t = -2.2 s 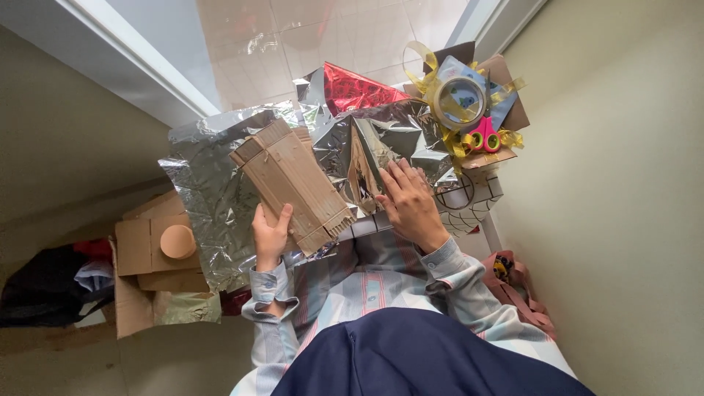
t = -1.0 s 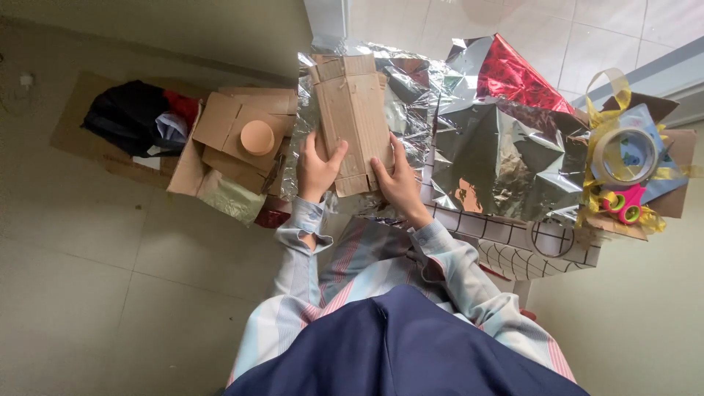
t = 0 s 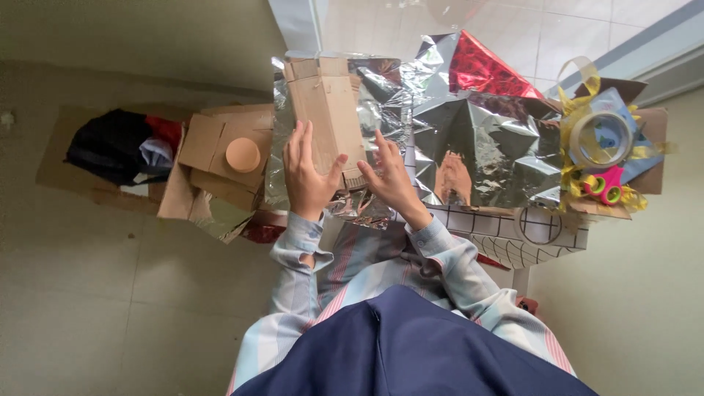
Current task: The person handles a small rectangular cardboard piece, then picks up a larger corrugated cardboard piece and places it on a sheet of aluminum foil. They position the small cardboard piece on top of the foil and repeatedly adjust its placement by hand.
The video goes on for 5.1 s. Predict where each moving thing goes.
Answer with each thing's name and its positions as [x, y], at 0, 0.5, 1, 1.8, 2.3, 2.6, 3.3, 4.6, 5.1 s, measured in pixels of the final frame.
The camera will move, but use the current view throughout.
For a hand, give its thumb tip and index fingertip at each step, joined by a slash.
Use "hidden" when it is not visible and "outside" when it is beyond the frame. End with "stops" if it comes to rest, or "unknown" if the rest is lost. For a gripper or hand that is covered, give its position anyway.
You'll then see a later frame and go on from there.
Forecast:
silver foil sheet with red backing: [486, 134] [481, 133] [480, 134] [487, 115] [461, 136] [464, 136] [461, 118] [469, 118] [460, 138]
small rectangular cardboard box: hidden hidden hidden [530, 195] [530, 195] [530, 195] [530, 195] [463, 179] [456, 178]
left hand: [349, 154]/[310, 121] [472, 179]/[454, 136] [514, 221]/[521, 181] [450, 155]/[460, 144] [428, 177]/[441, 170] [421, 173]/[439, 158] [430, 172]/[437, 157] [415, 205]/[410, 193] [409, 212]/[406, 203]
right hand: [359, 165]/[378, 130] [460, 171]/[496, 132] [533, 183]/[563, 160] [555, 154]/[568, 129] [512, 184]/[521, 162] [511, 198]/[542, 178] [486, 198]/[553, 174] [479, 219]/[486, 171] [479, 212]/[479, 164]

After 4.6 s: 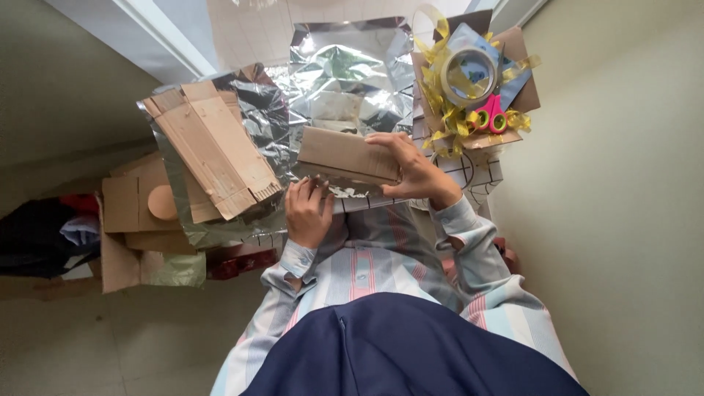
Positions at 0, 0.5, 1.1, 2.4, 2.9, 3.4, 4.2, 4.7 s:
silver foil sheet with red backing: [352, 93] [347, 116] [339, 123] [337, 120] [338, 117] [336, 116] [339, 115] [341, 113]
left hand: [333, 195]/[326, 184] [328, 203]/[323, 195] [335, 209]/[328, 194] [334, 212]/[326, 200] [333, 212]/[325, 200] [332, 212]/[324, 201] [333, 212]/[324, 205] [341, 210]/[331, 178]
right hand: [384, 189]/[368, 142] [384, 181]/[365, 137] [374, 183]/[362, 139] [368, 180]/[359, 137] [373, 180]/[359, 137] [372, 182]/[359, 136] [383, 182]/[387, 172] [383, 192]/[380, 192]

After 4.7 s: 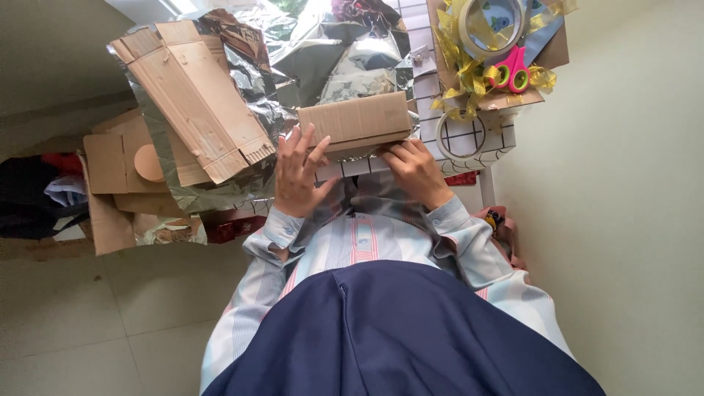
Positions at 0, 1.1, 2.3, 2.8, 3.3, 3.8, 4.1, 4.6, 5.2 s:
silver foil sheet with red backing: [341, 64] [341, 63] [346, 75] [347, 74] [347, 72] [355, 60] [357, 59] [347, 59] [347, 60]
small rectangular cardboard box: [355, 123] [355, 120] [361, 141] [358, 136] [356, 135] [358, 119] stops
left hand: [339, 175]/[329, 140] [331, 149]/[334, 135] [338, 168]/[329, 134] [329, 153]/[325, 115] [297, 168]/[304, 158] [294, 142]/[295, 135] [303, 177]/[294, 167] [297, 164]/[279, 133] [284, 158]/[289, 148]
right hand: [386, 156]/[383, 157] [373, 152]/[381, 122] [392, 163]/[376, 128] [389, 152]/[378, 124] [387, 149]/[378, 120] [389, 132]/[380, 103] stops

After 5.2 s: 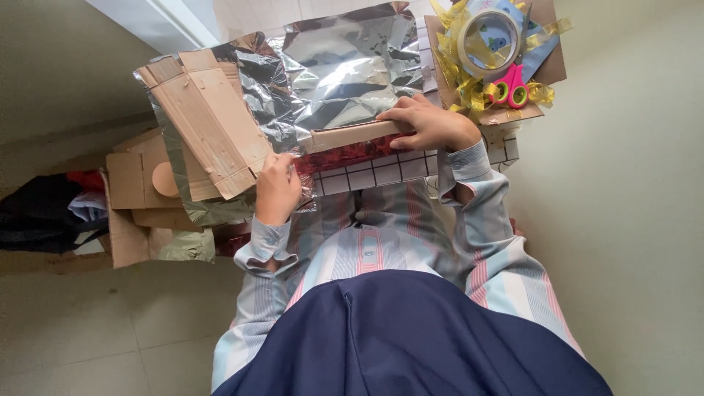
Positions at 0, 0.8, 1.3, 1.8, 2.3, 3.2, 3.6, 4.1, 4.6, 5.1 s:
left hand: [293, 172]/[297, 163] [361, 147]/[358, 125] [363, 145]/[360, 125] [338, 148]/[332, 119] [320, 153]/[310, 143] [309, 158]/[306, 161] [372, 148]/[365, 120] [372, 144]/[368, 125] [371, 137]/[368, 127] [372, 136]/[369, 127]
right hand: [390, 148]/[380, 120] [419, 141]/[424, 111] [417, 129]/[422, 110] [390, 140]/[388, 120] [390, 140]/[386, 121] [390, 139]/[386, 121] [390, 139]/[387, 119] [424, 140]/[437, 112] [429, 132]/[434, 120] [416, 128]/[418, 110]

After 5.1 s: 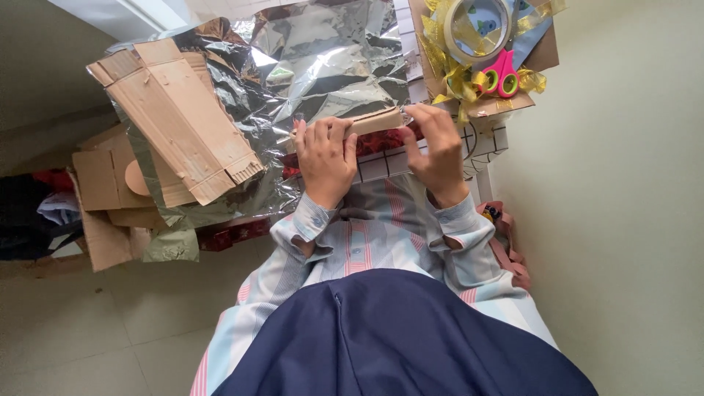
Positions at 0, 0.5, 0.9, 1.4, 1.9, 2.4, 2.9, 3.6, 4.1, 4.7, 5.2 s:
left hand: [355, 133]/[351, 123] [320, 158]/[289, 124] [320, 158]/[299, 127] [320, 158]/[302, 130] stops
right hand: [400, 125]/[402, 107] [380, 137]/[378, 112] [400, 135]/[404, 116] [400, 136]/[402, 139] [401, 137]/[399, 139] [400, 137]/[402, 140] [399, 137]/[396, 135] [400, 137]/[398, 133] [401, 134]/[404, 131] [366, 164]/[369, 145] [354, 172]/[354, 148]

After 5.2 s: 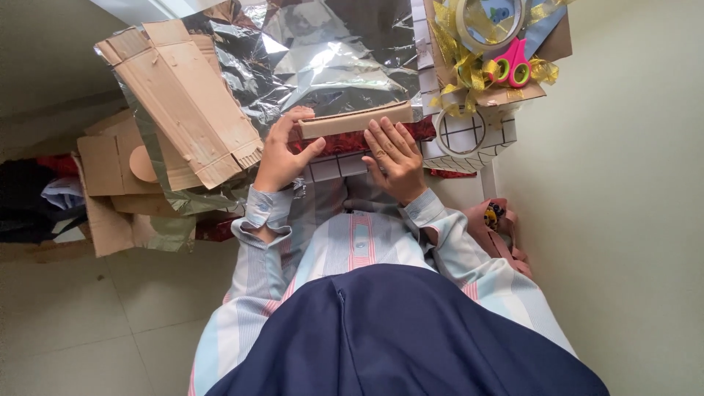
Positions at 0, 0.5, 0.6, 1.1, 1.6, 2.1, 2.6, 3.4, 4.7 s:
silver foil sheet with red backing: [343, 64] [343, 79] [342, 77] [342, 77] [348, 67] [346, 64] [346, 64] [346, 63] [349, 59]
left hand: [327, 143]/[313, 117] [297, 144]/[300, 148] [302, 150]/[297, 149] [288, 138]/[281, 131] [369, 153]/[364, 115] [370, 151]/[365, 113] [367, 151]/[366, 115] [365, 132]/[365, 108] [366, 132]/[367, 110]
right hand: [361, 157]/[362, 133] [363, 154]/[363, 134] [363, 155]/[363, 134] [361, 153]/[361, 134] [369, 149]/[364, 131] [399, 144]/[403, 116] [372, 158]/[368, 136] [383, 152]/[379, 133] [428, 127]/[429, 108]

